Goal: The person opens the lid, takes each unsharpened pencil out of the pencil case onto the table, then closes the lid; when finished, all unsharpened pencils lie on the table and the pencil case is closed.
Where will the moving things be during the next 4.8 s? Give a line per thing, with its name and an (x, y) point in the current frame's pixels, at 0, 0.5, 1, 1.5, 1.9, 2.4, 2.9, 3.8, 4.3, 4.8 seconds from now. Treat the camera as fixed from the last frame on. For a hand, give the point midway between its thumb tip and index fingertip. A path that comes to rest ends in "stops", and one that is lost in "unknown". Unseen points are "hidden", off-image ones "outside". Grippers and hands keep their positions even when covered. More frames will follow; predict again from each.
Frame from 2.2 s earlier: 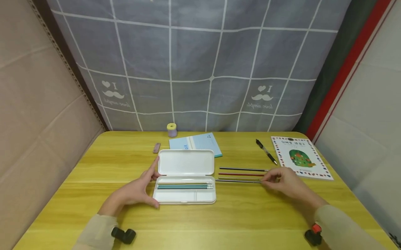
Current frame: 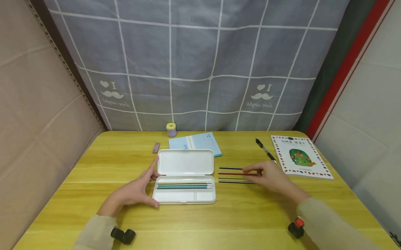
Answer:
yellow pencil: (185, 183) (185, 183) (185, 183) (185, 183) (185, 183) (184, 183) (184, 183) (204, 182) (215, 183) (228, 183)
right hand: (244, 177) (220, 179) (205, 183) (202, 185) (202, 185) (201, 185) (203, 184) (223, 184) (233, 185) (246, 187)

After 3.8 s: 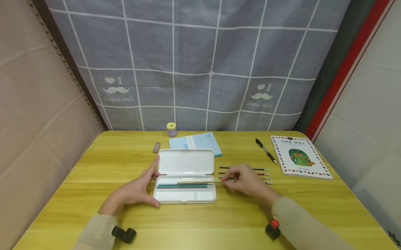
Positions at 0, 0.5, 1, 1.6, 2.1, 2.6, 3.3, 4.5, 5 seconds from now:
yellow pencil: (205, 182) (216, 183) (229, 183) (241, 184) (245, 187) stops
right hand: (224, 184) (234, 186) (247, 187) (258, 187) (263, 188) (263, 189) (254, 186) (209, 181) (203, 185)

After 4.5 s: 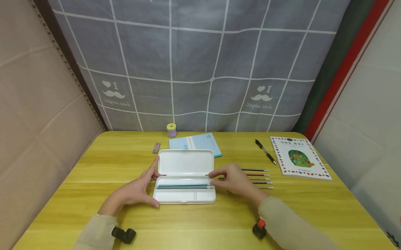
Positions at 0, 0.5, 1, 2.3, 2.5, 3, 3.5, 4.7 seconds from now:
teal pencil: (185, 185) (185, 185) (185, 185) (192, 184) (195, 182) (207, 182) (219, 184) (246, 189)
right hand: (209, 182) (203, 186) (201, 187) (208, 186) (211, 185) (223, 184) (236, 187) (265, 190)

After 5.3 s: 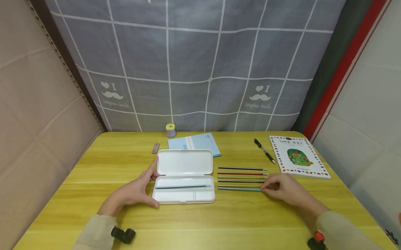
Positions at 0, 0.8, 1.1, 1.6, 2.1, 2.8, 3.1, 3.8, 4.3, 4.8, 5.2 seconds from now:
teal pencil: (184, 187) (184, 187) (184, 187) (184, 187) (184, 187) (183, 185) (184, 184) (192, 182) (208, 185) (221, 188) (233, 189)
right hand: (262, 192) (255, 187) (233, 181) (208, 183) (199, 185) (198, 186) (199, 186) (208, 185) (222, 187) (236, 190) (246, 192)

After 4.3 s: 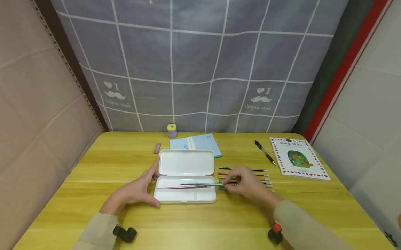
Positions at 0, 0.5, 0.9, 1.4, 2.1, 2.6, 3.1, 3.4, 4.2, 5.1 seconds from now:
teal pencil: (209, 185) (223, 188) (234, 190) (244, 191) (247, 195) stops
right hand: (223, 187) (237, 191) (247, 192) (258, 195) (261, 199) (262, 199) (240, 186) (228, 182) (205, 185) (203, 187)

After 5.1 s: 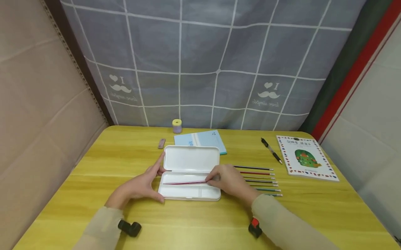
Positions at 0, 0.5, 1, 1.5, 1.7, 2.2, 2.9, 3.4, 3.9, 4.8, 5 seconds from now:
pinkish-red pencil: (190, 183) (195, 179) (204, 177) (228, 191) (233, 189) (240, 189) (248, 194) (253, 196) stops
right hand: (207, 185) (210, 181) (223, 181) (246, 194) (251, 193) (259, 192) (266, 197) (271, 200) stops

